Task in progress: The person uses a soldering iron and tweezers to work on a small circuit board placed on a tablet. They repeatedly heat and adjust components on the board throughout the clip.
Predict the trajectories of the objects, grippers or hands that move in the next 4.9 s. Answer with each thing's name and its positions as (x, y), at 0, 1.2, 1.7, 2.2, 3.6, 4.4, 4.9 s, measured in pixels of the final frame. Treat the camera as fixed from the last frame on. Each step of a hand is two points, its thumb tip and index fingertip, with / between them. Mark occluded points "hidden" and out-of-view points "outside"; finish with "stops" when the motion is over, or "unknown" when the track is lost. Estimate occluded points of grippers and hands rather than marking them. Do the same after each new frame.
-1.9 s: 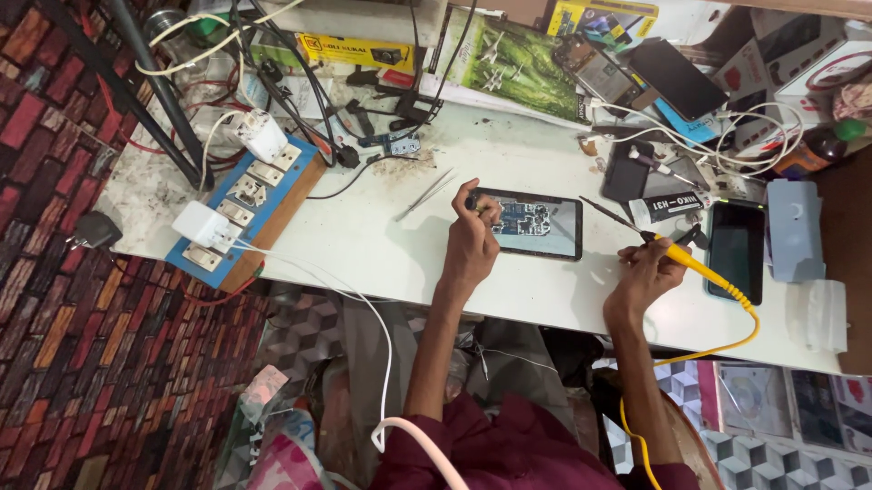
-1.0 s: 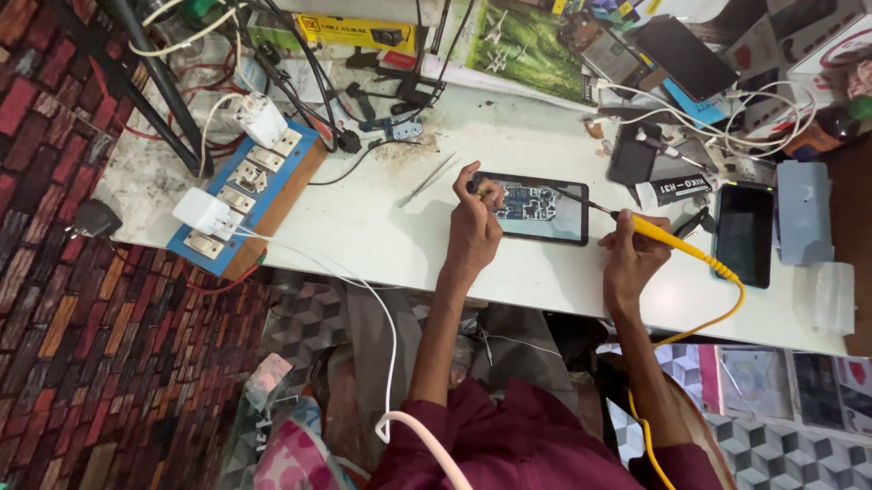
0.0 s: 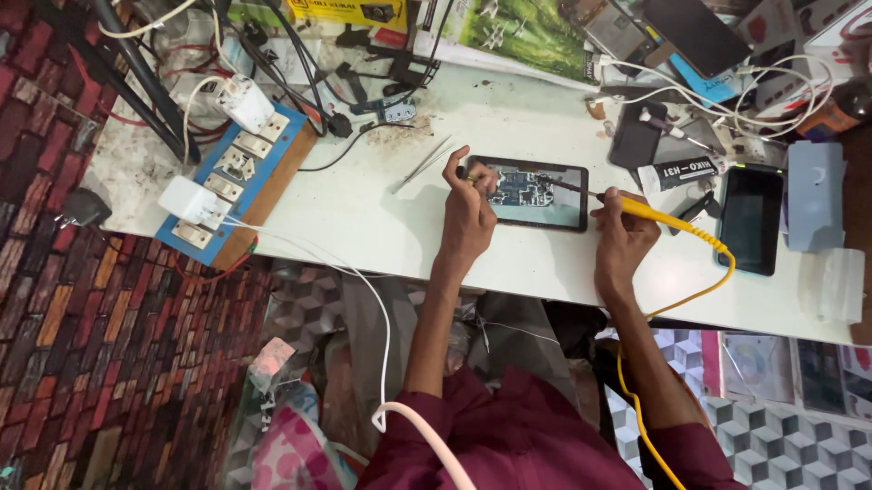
yellow soldering iron: (632, 207) (633, 209) (639, 212) (635, 208) (638, 209) (658, 205) (650, 205)
left hand: (477, 188)/(466, 150) (480, 190)/(468, 145) (485, 177)/(471, 146) (480, 189)/(468, 144) (478, 175)/(457, 140) (482, 174)/(471, 143) (483, 170)/(468, 143)
right hand: (612, 191)/(606, 197) (611, 193)/(607, 200) (619, 196)/(614, 204) (617, 192)/(610, 202) (616, 191)/(611, 201) (643, 189)/(646, 188) (630, 187)/(637, 181)

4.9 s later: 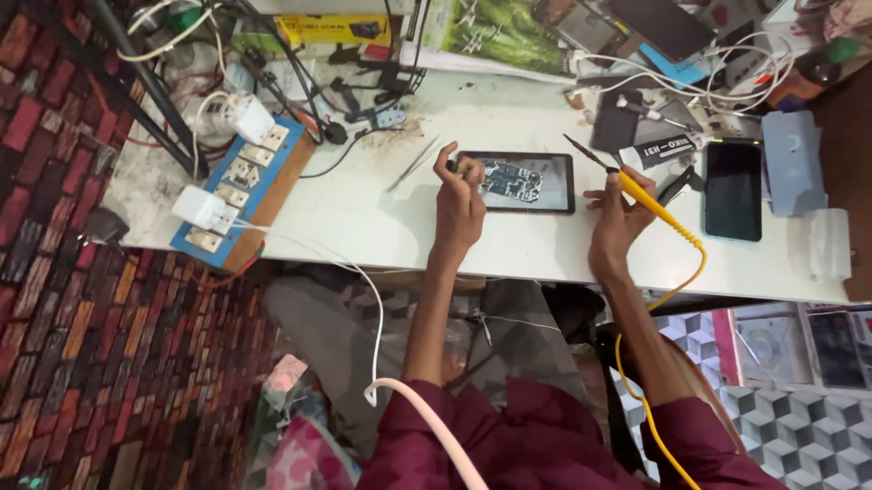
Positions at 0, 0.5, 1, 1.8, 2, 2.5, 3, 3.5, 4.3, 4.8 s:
yellow soldering iron: (635, 191) (626, 192) (617, 199) (614, 198) (613, 198) (608, 196) (614, 194) (618, 193) (618, 198) (624, 199)
small black and green screwdriver: (461, 169) (456, 171) (450, 184) (445, 186) (441, 184) (449, 184) (452, 180) (456, 180) stops
left hand: (472, 170)/(456, 146) (469, 168)/(453, 147) (465, 180)/(451, 158) (461, 181)/(451, 171) (460, 180)/(448, 171) (463, 180)/(452, 165) (464, 180)/(453, 160) (469, 185)/(459, 162) stops
right hand: (614, 175)/(620, 170) (606, 174)/(602, 186) (595, 183)/(594, 196) (593, 183)/(590, 196) (594, 183)/(591, 196) (588, 181)/(589, 195) (594, 180)/(590, 190) (598, 180)/(596, 195) (597, 184)/(598, 198) (604, 184)/(604, 199)

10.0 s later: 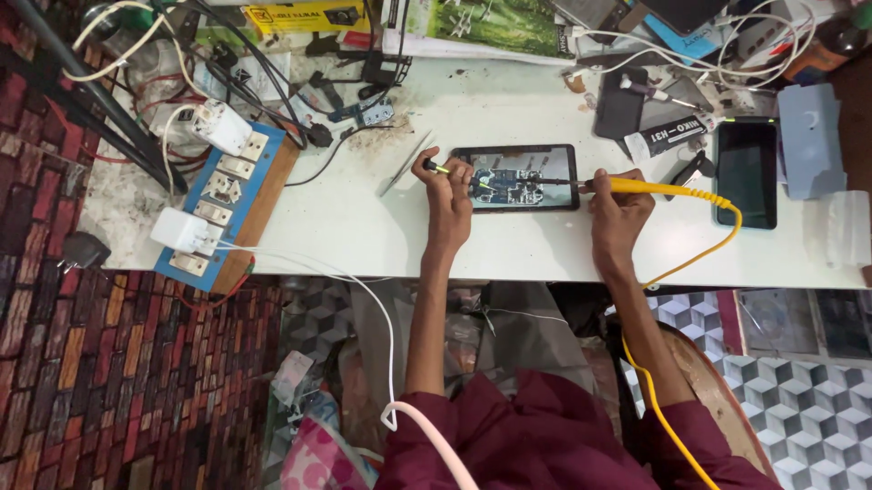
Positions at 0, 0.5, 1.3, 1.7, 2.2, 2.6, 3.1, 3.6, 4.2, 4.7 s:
yellow soldering iron: (623, 185) (623, 183) (633, 189) (625, 185) (633, 192) (623, 193) (616, 188) (647, 193) (640, 192) (654, 194)
left hand: (459, 170)/(444, 152) (455, 165)/(444, 154) (457, 173)/(445, 160) (458, 177)/(447, 161) (456, 175)/(444, 169) (452, 178)/(439, 169) (452, 173)/(440, 165) stops
right hand: (599, 170)/(603, 185) (601, 170)/(600, 183) (609, 174)/(611, 184) (601, 170)/(603, 183) (611, 177)/(611, 189) (600, 177)/(601, 192) (591, 174)/(593, 188) (625, 175)/(622, 184) (615, 176)/(615, 191) (631, 175)/(632, 190)

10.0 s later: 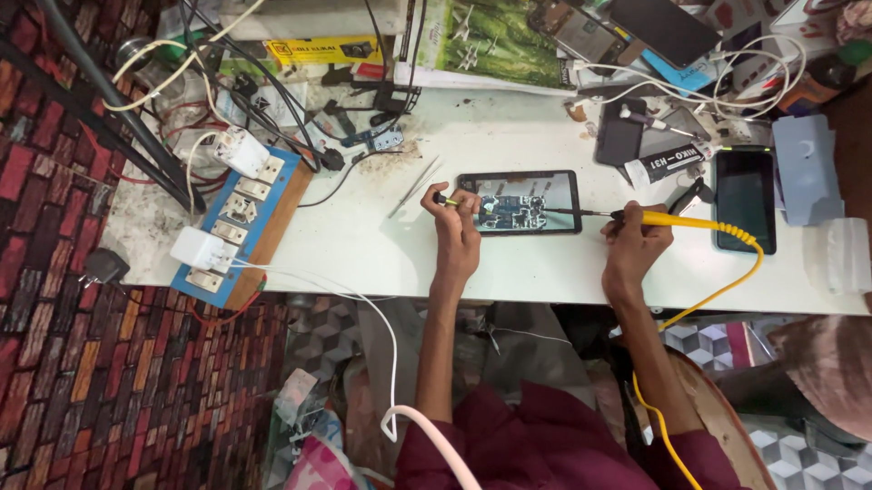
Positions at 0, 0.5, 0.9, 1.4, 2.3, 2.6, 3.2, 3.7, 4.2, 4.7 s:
yellow soldering iron: (657, 218) (654, 220) (646, 216) (639, 208) (654, 212) (663, 221) (650, 223) stops
right hand: (632, 201)/(630, 214) (630, 204)/(629, 216) (622, 201)/(622, 209) (613, 193)/(614, 201) (634, 199)/(642, 196) (647, 200)/(641, 207) (622, 204)/(629, 214) stops

